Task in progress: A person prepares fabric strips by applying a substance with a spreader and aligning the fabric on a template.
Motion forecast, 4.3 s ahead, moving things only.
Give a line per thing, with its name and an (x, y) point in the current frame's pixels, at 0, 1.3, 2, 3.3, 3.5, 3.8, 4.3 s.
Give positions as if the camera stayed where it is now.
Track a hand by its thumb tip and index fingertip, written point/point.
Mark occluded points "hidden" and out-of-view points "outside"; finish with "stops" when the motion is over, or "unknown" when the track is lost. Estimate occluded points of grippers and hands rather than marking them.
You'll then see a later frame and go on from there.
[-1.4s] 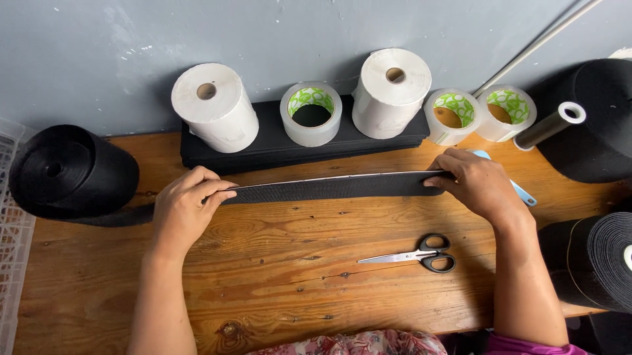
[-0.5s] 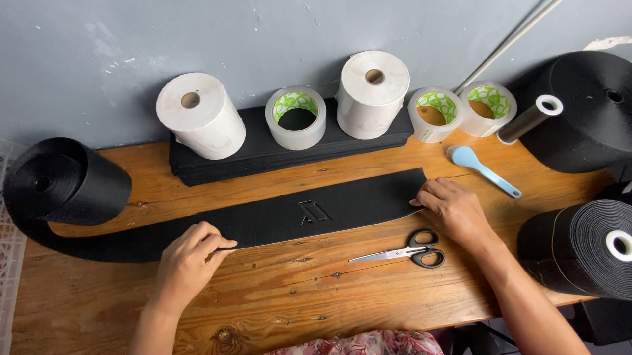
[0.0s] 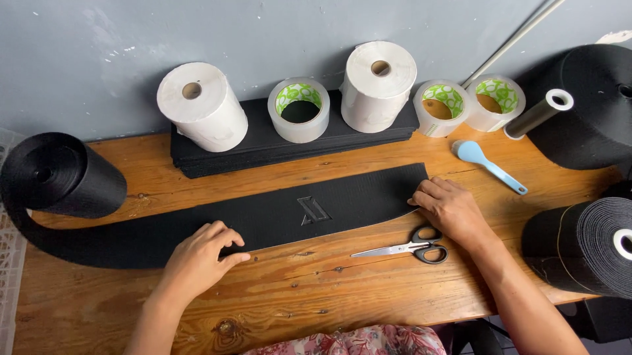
long black fabric strip from a roll: (153, 244) (170, 233) (168, 231) (170, 227) stops
left hand: (247, 258)/(238, 248) (352, 228)/(358, 192) stops
right hand: (410, 198)/(419, 202) (444, 180)/(432, 174) (428, 184)/(430, 192) (434, 181)/(431, 193) (435, 179)/(430, 194) (434, 180)/(429, 194) (432, 185)/(430, 191)

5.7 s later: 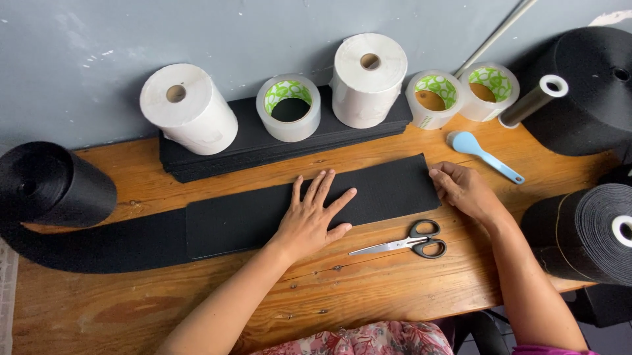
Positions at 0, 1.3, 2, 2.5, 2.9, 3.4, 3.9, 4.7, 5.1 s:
black rectangular template with logo: (311, 208) (329, 201) (328, 202) (328, 203) (312, 214) stops
long black fabric strip from a roll: (161, 240) (134, 242) (135, 239) (136, 242) (115, 248) stops
left hand: (350, 226)/(355, 190) (220, 261)/(222, 210) (214, 253)/(206, 201) (213, 258)/(206, 205) (198, 267)/(193, 212) (192, 272)/(188, 213) stops
right hand: (432, 173)/(427, 178) (443, 168)/(456, 174) (444, 170)/(457, 177) (443, 171)/(460, 178) (427, 182)/(444, 189) (421, 181)/(440, 187) stops

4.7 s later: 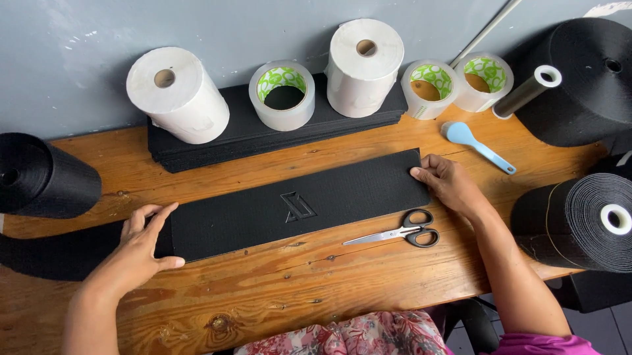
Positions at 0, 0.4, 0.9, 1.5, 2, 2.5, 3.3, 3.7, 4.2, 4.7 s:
black rectangular template with logo: (298, 207) (298, 206) (299, 204) (301, 204) (301, 204) (301, 203) (308, 196) (309, 194) (324, 190) (358, 184)
long black fabric strip from a roll: (97, 245) (97, 245) (98, 244) (99, 244) (99, 247) (99, 245) (107, 241) (108, 241) (126, 235) (160, 230)
light blue spreader brush: (477, 145) (477, 145) (477, 145) (477, 145) (477, 145) (477, 145) (477, 145) (477, 145) (477, 145) (476, 129)
left hand: (181, 263)/(175, 206) (181, 262)/(175, 207) (182, 261)/(176, 204) (184, 262)/(179, 210) (185, 264)/(178, 209) (186, 262)/(178, 208) (196, 255)/(187, 201) (197, 255)/(187, 201) (214, 249)/(200, 195) (250, 240)/(236, 185)
right hand: (413, 170)/(427, 179) (413, 169)/(429, 178) (412, 168)/(430, 176) (413, 168)/(430, 175) (413, 167)/(429, 175) (414, 165)/(427, 173) (420, 157)/(430, 164) (420, 156)/(431, 164) (434, 154)/(442, 158) (463, 150)/(475, 146)

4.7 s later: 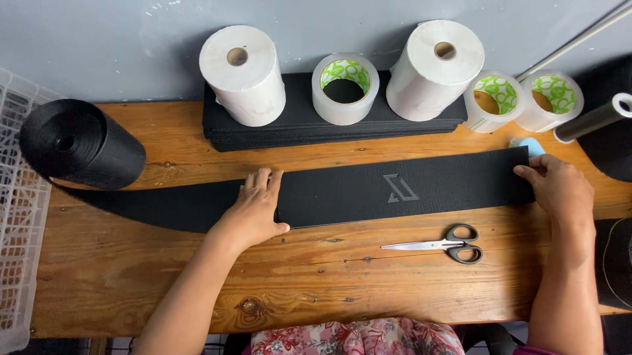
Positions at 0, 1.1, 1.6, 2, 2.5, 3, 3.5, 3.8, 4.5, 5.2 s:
black rectangular template with logo: (402, 188) (425, 189) (425, 190) (425, 190) (425, 191) (425, 191) (433, 193) (442, 194) (443, 193) (455, 193)
long black fabric strip from a roll: (202, 205) (215, 211) (215, 212) (218, 212) (217, 212) (222, 212) (226, 211) (232, 213) (233, 213) (219, 217)
light blue spreader brush: (534, 150) (555, 149) (555, 149) (557, 149) (557, 149) (559, 148) (565, 146) (569, 146) (581, 154) (581, 154)
left hand: (288, 228)/(282, 172) (303, 232)/(303, 180) (299, 225)/(302, 180) (306, 219)/(299, 181) (308, 216)/(303, 179) (310, 216)/(311, 182) (316, 218)/(318, 185) (325, 219)/(327, 186) (324, 220)/(326, 182) (298, 212)/(295, 175)
right hand: (516, 170)/(528, 167) (539, 165)/(551, 162) (538, 166)/(551, 163) (537, 165)/(552, 164) (539, 167)/(552, 163) (540, 167)/(554, 163) (546, 170)/(567, 167) (556, 172)/(586, 166) (362, 205)/(360, 177) (356, 213)/(349, 185)

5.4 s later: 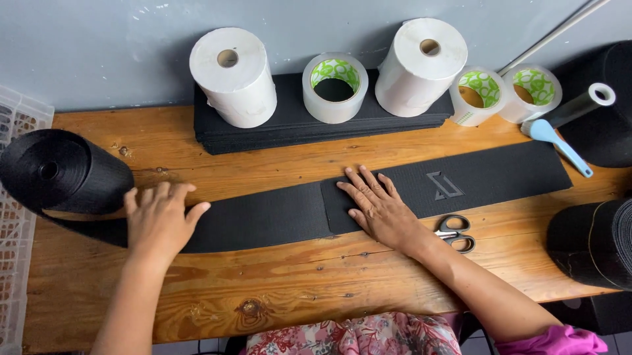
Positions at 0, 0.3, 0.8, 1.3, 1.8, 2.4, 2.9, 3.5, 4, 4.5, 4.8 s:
black rectangular template with logo: (444, 185) (449, 185) (461, 184) (464, 181) stops
long black fabric strip from a roll: (232, 222) (237, 223) (255, 220) (225, 223) stops
left hand: (203, 205)/(190, 189) (204, 212)/(190, 203) (249, 200)/(236, 180) (321, 176)/(320, 176) (333, 178)/(331, 183) (338, 180)/(334, 187) (339, 182)/(332, 190) (341, 184)/(335, 187) (338, 183)/(334, 186) (339, 181)/(332, 186) (346, 188)/(335, 188)
right hand: (350, 211)/(341, 184) (354, 212)/(346, 184) (367, 208)/(358, 182) stops

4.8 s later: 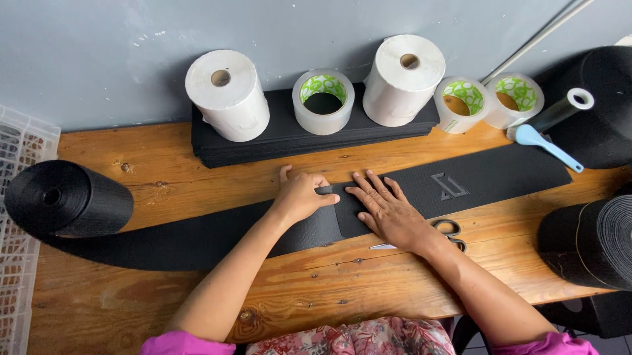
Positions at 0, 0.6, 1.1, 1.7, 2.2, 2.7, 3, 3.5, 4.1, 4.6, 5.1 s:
black rectangular template with logo: (448, 186) (448, 186) (448, 186) (416, 190) (416, 188) (419, 187) (419, 188) (417, 191) (413, 188) (406, 185) (405, 184)
long black fabric strip from a roll: (219, 233) (219, 235) (203, 238) (198, 235) (198, 235) (196, 236) (195, 235) (193, 237) (192, 236) (181, 235) (179, 234)
left hand: (338, 196)/(328, 197) (335, 200)/(325, 198) (311, 202)/(306, 198) (295, 203)/(292, 200) (296, 205)/(289, 202) (295, 204)/(287, 199) (296, 204)/(286, 201) (297, 203)/(287, 201) (292, 201)/(282, 198) (283, 196)/(273, 193) (281, 192)/(272, 193)
right hand: (359, 216)/(351, 190) (355, 215)/(348, 190) (345, 227)/(339, 193) (510, 160)/(528, 157) (530, 155)/(529, 153) (533, 155)/(535, 153) (530, 156)/(532, 154) (519, 160)/(523, 158) (524, 158)/(521, 153) (518, 160)/(519, 158) (517, 161)/(518, 160)

